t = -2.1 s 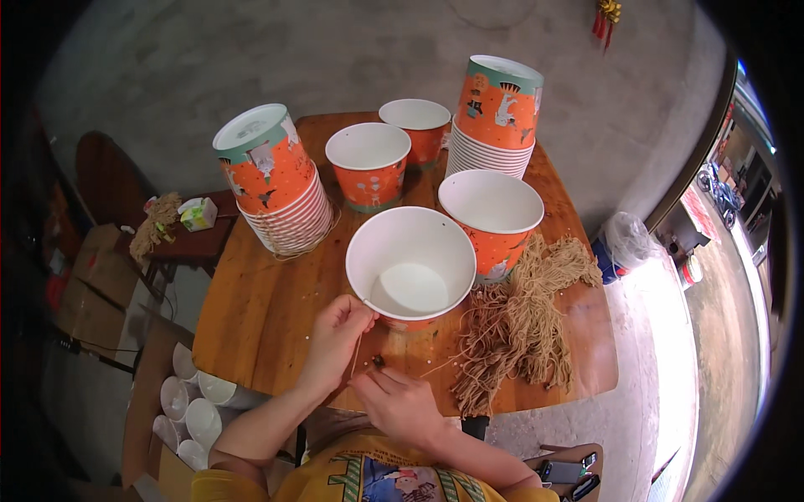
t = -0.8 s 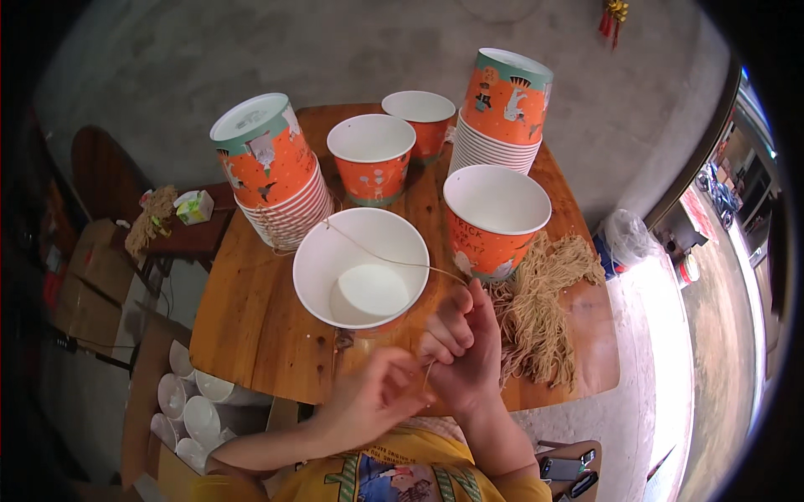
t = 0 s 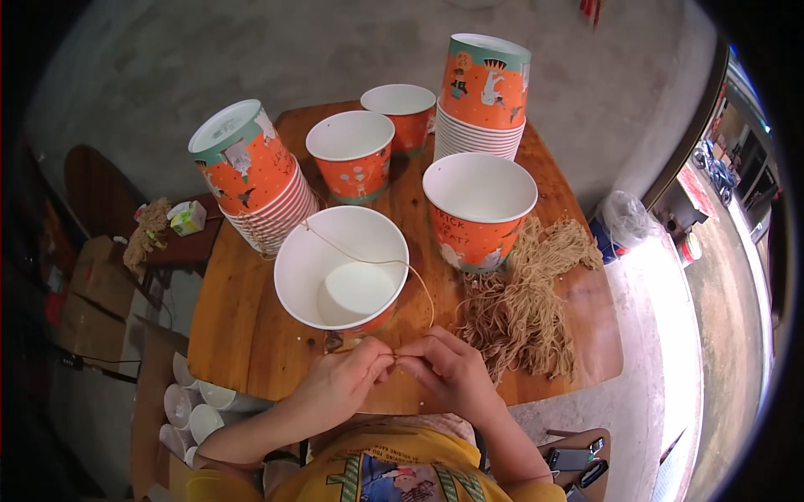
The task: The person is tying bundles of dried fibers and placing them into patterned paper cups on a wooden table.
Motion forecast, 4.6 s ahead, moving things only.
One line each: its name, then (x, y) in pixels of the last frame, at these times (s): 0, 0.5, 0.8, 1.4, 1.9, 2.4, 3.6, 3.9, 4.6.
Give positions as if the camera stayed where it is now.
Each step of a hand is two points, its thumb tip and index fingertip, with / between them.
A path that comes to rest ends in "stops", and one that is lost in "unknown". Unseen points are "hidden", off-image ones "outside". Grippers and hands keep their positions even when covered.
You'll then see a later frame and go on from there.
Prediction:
orange patterned paper cup: (342, 271) (340, 266) (340, 266) (341, 264) (339, 262) (350, 253) (346, 252) (349, 253) (353, 254)
strand of tan twine: (410, 266) (406, 265) (406, 264) (397, 262) (392, 260) (376, 259) (379, 245) (376, 253) (366, 252)
left hand: (385, 363)/(384, 360) (360, 327)/(359, 312) (361, 325)/(361, 313) (366, 303)/(371, 292) (377, 288)/(372, 286) (388, 304)/(404, 267) (400, 286)/(402, 292) (402, 286)/(404, 292) (395, 289)/(400, 277)
right hand: (404, 365)/(404, 351) (398, 330)/(407, 327) (394, 325)/(403, 321) (389, 317)/(400, 316) (403, 308)/(412, 297) (396, 298)/(395, 296) (419, 284)/(422, 266) (411, 298)/(418, 288) (412, 303)/(417, 289)

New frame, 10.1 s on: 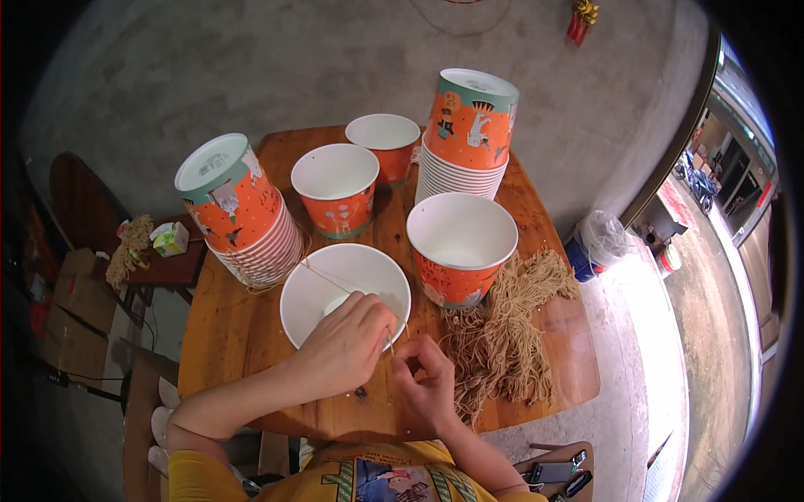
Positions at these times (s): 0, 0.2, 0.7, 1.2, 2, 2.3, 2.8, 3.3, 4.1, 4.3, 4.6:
orange patterned paper cup: (344, 294) (344, 293) (342, 300) (350, 294) (382, 286) (382, 285) (336, 297) (228, 268) (198, 155) (205, 168) (214, 182)
strand of tan twine: (348, 291) (348, 293) (358, 317) (355, 310) (373, 300) (377, 291) hidden hidden hidden hidden hidden
left hand: (382, 332)/(385, 328) (376, 338)/(383, 329) (362, 382)/(362, 371) (365, 362)/(374, 359) (357, 338)/(362, 345) (358, 345)/(361, 346) (298, 355)/(277, 288) (252, 386)/(115, 284) (187, 153)/(144, 102) (186, 164)/(156, 109) (189, 183)/(170, 126)
right hand: (396, 362)/(401, 361) (386, 366)/(391, 364) (373, 400)/(378, 387) (377, 402)/(370, 390) (377, 419)/(367, 412) (394, 402)/(369, 385) (415, 284)/(416, 282) (319, 180)/(310, 187) (247, 174)/(253, 151) (251, 190)/(258, 169) (259, 207)/(263, 189)

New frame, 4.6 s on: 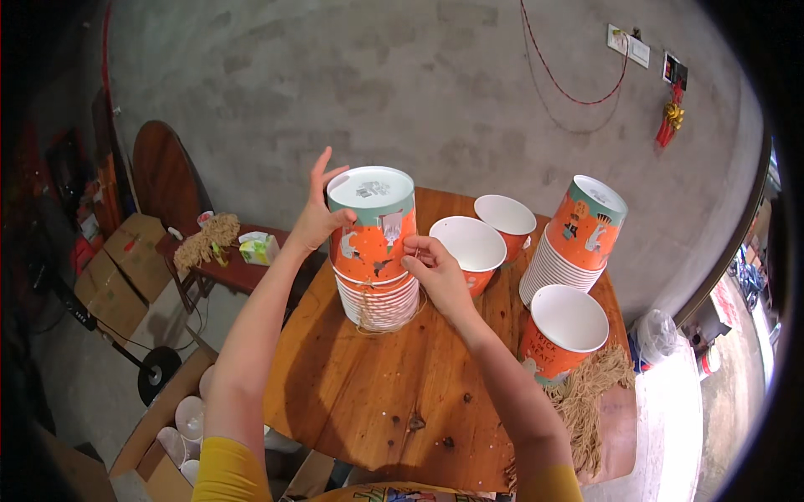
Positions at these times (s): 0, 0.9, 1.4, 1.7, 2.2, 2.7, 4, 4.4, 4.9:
orange patterned paper cup: (564, 331) (564, 331) (564, 331) (564, 331) (564, 331) (527, 320) (481, 356) stops
strand of tan twine: hidden hidden hidden hidden hidden hidden (526, 417) (500, 429) (469, 441)
left hand: (354, 217)/(326, 149) (321, 250)/(328, 227) (320, 257)/(326, 236) (308, 262)/(307, 243) (510, 301)/(541, 289) (473, 342)/(485, 339) (502, 432)/(507, 437) (480, 442)/(473, 454) (466, 440)/(457, 447)
right hand: (405, 260)/(408, 243) (401, 278)/(433, 235) (382, 279)/(425, 240) (387, 293)/(419, 252) (457, 425)/(460, 406) (566, 423)/(567, 416) (550, 412)/(554, 407) (480, 459)/(488, 430) (475, 447)/(479, 443)

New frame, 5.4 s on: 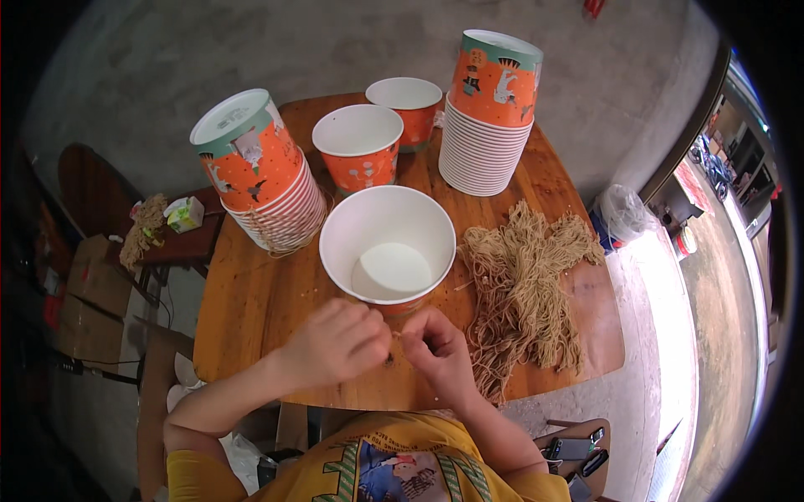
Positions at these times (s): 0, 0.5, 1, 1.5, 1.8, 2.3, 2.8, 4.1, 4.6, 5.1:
strand of tan twine: (396, 334) (408, 307) (411, 305) (415, 302) (414, 303) (418, 271) (420, 286) (429, 291) (448, 280) (450, 276)
left hand: (376, 335)/(379, 330) (387, 305)/(402, 287) (392, 308)/(410, 285) (407, 295)/(414, 289) (412, 296)/(406, 295) (410, 270)/(412, 259) (424, 284)/(432, 268) (445, 274)/(445, 282) (436, 283)/(443, 266) (434, 279)/(448, 254)
right hand: (399, 338)/(406, 338) (404, 309)/(422, 313) (407, 303)/(422, 308) (417, 304)/(426, 308) (418, 308)/(427, 307) (418, 282)/(421, 282) (432, 269)/(425, 271) (436, 297)/(447, 294) (471, 287)/(471, 277) (445, 282)/(454, 275)

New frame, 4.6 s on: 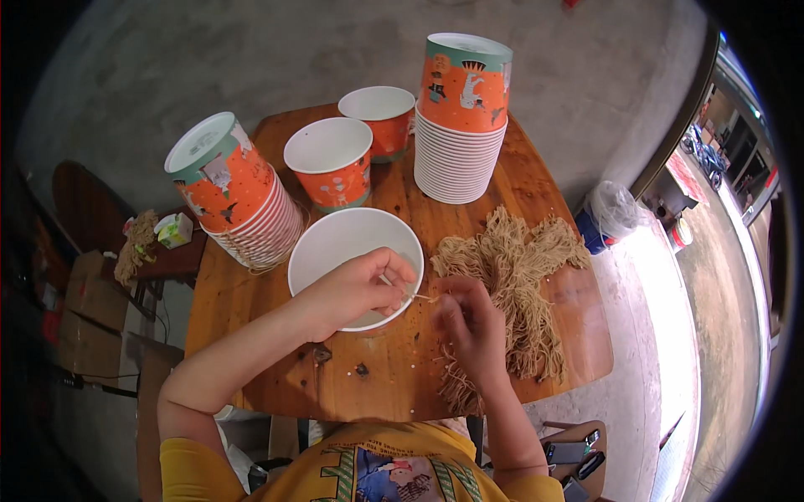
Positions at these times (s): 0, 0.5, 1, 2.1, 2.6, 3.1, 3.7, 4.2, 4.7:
left hand: (402, 299)/(410, 281) (399, 295)/(413, 270) (398, 298)/(418, 262) (395, 296)/(389, 290) (400, 296)/(402, 270) (403, 292)/(399, 264) (401, 298)/(396, 264) stops
right hand: (439, 302)/(439, 291) (411, 298)/(420, 290) (410, 296)/(420, 291) (404, 307)/(412, 304) (413, 300)/(422, 297) (426, 305)/(425, 296) (418, 299)/(418, 292) (415, 303)/(420, 300) (423, 296)/(418, 296)

